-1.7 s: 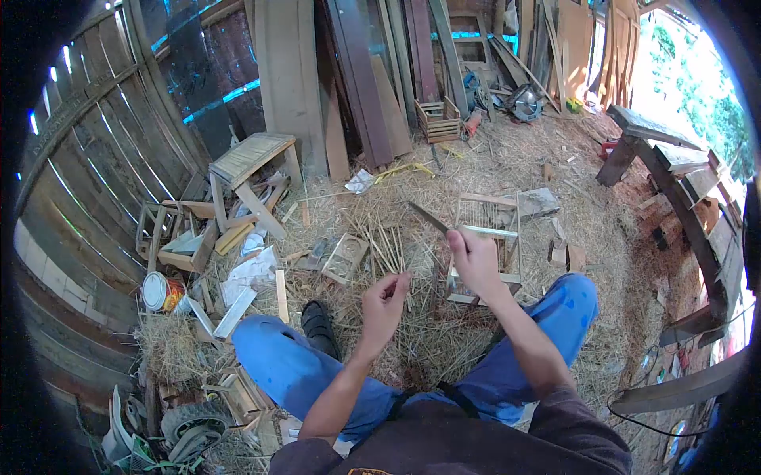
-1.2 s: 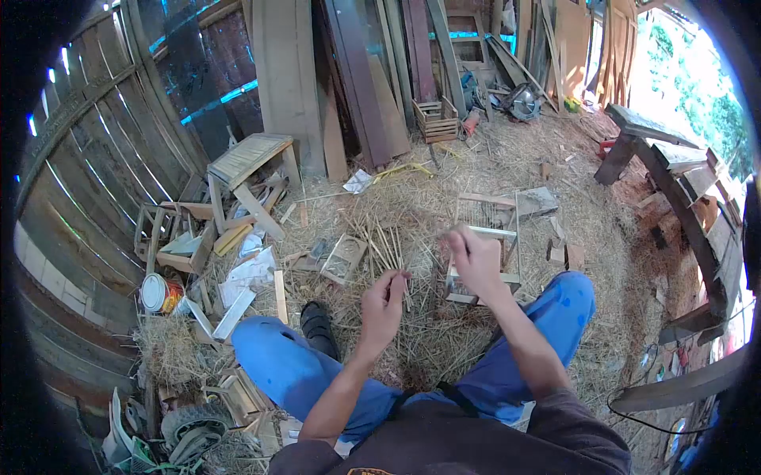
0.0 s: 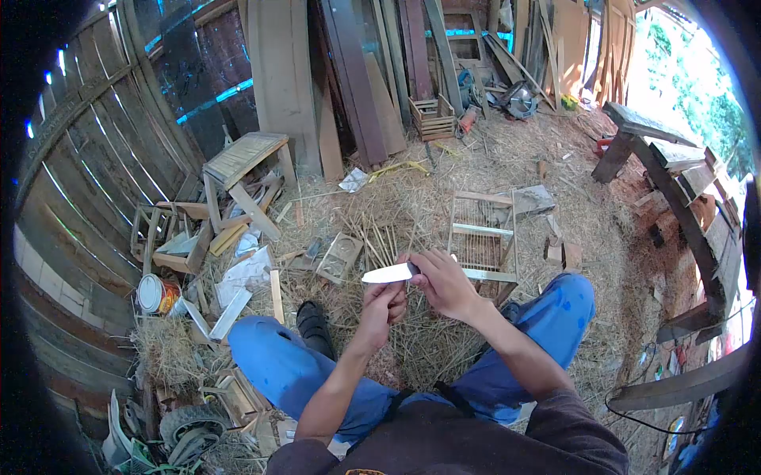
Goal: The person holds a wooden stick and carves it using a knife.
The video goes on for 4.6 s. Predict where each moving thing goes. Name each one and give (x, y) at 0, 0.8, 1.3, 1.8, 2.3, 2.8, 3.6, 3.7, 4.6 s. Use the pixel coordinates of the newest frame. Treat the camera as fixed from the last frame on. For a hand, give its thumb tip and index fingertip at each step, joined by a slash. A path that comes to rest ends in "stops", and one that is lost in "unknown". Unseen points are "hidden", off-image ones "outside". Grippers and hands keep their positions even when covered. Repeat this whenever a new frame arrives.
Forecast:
steel-bladed knife: (402, 272) (405, 271) (410, 262) (446, 224) (436, 230) (414, 261) (471, 191) (460, 210) (397, 276)
thin wooden stick: (409, 247) (410, 241) (411, 234) (422, 231) (428, 235) (418, 241) (421, 246) (417, 246) (406, 247)
left hand: (398, 279)/(404, 279) (399, 279)/(406, 269) (398, 274)/(404, 271) (403, 282)/(411, 261) (408, 285)/(415, 266) (403, 287)/(410, 269) (399, 283)/(407, 267) stops
right hand: (410, 279)/(409, 258) (417, 275)/(416, 252) (422, 268)/(424, 244) (456, 233)/(463, 213) (445, 242)/(454, 223) (427, 268)/(428, 250) (474, 214)/(481, 202) (476, 220)/(483, 208) (410, 280)/(413, 259)

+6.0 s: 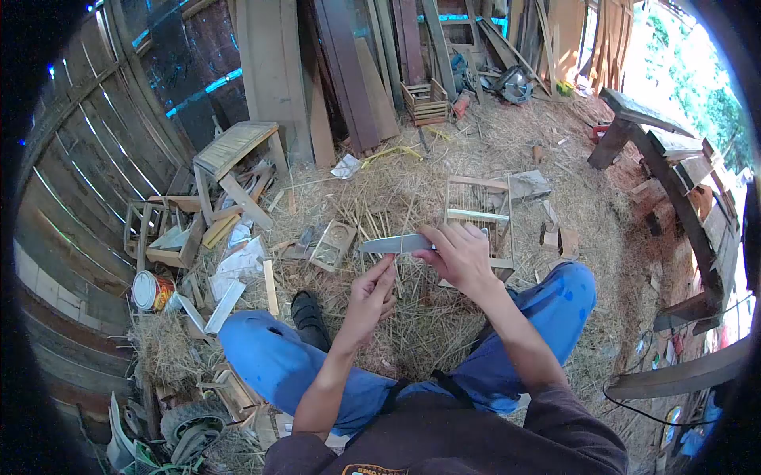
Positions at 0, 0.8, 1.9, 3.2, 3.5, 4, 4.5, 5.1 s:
steel-bladed knife: (408, 243) (492, 173) (441, 245) (432, 213) (452, 198) (444, 210) (440, 206) (424, 209)
thin wooden stick: (402, 237) (403, 243) (395, 231) (405, 251) (406, 254) (407, 254) (412, 249) (409, 246)
left hand: (393, 270)/(395, 250) (392, 285)/(397, 265) (385, 266)/(386, 248) (396, 273)/(394, 268) (396, 276)/(393, 274) (397, 275)/(394, 273) (404, 272)/(402, 267) (399, 268)/(402, 268)
right hand: (418, 254)/(423, 230) (498, 196)/(504, 185) (450, 259)/(454, 243) (446, 223)/(446, 223) (466, 209)/(465, 209) (457, 220)/(457, 222) (450, 221)/(451, 223) (432, 230)/(430, 227)

